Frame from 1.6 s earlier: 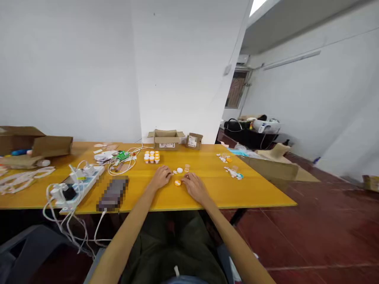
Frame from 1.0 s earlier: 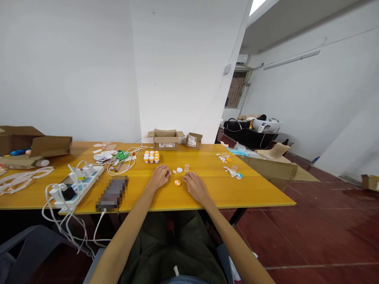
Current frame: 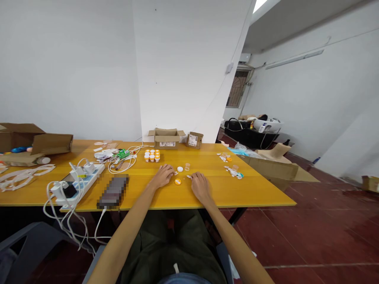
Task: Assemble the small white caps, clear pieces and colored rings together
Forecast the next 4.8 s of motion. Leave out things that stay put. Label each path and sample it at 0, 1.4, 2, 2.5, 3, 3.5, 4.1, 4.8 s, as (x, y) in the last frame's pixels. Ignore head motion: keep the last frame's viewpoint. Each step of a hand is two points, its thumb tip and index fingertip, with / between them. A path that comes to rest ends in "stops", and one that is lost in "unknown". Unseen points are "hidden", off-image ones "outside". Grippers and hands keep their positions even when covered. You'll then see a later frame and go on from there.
left hand: (171, 174)/(176, 176) (181, 184)/(180, 182) stops
right hand: (193, 178)/(189, 180) (182, 181)/(179, 184) stops

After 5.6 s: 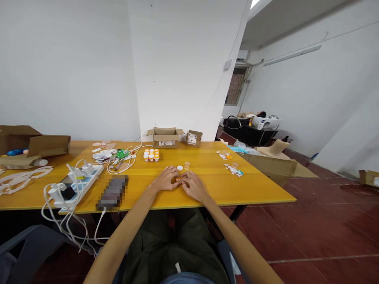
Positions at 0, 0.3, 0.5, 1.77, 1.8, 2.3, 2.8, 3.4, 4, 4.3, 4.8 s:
right hand: (181, 184)/(176, 183) (183, 182)/(177, 182) (188, 177)/(183, 176) (185, 177)/(181, 179) (185, 177)/(181, 179) (186, 177)/(182, 178) (185, 176)/(180, 177) (181, 178)/(177, 181) stops

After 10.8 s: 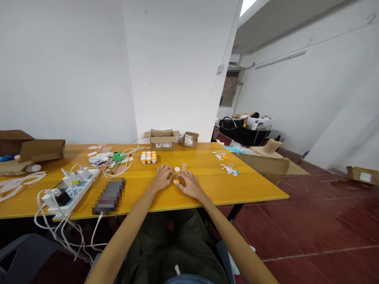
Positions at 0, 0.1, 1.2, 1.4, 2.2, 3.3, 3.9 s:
left hand: (169, 177)/(174, 176) (169, 177)/(174, 176) (167, 176)/(173, 173) (168, 176)/(174, 174) (169, 176)/(174, 175) (171, 177)/(175, 175) (176, 185)/(177, 182)
right hand: (176, 183)/(175, 181) (178, 182)/(176, 179) (186, 177)/(183, 179) (187, 177)/(184, 179) (187, 177)/(184, 179) (181, 178)/(175, 170) (181, 176)/(179, 177)

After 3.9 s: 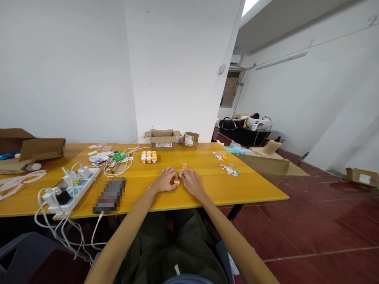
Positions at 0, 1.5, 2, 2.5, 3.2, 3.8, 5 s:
right hand: (181, 176)/(179, 177) (176, 179)/(175, 182) (176, 179)/(175, 183) (175, 180)/(174, 183) (176, 179)/(174, 180) stops

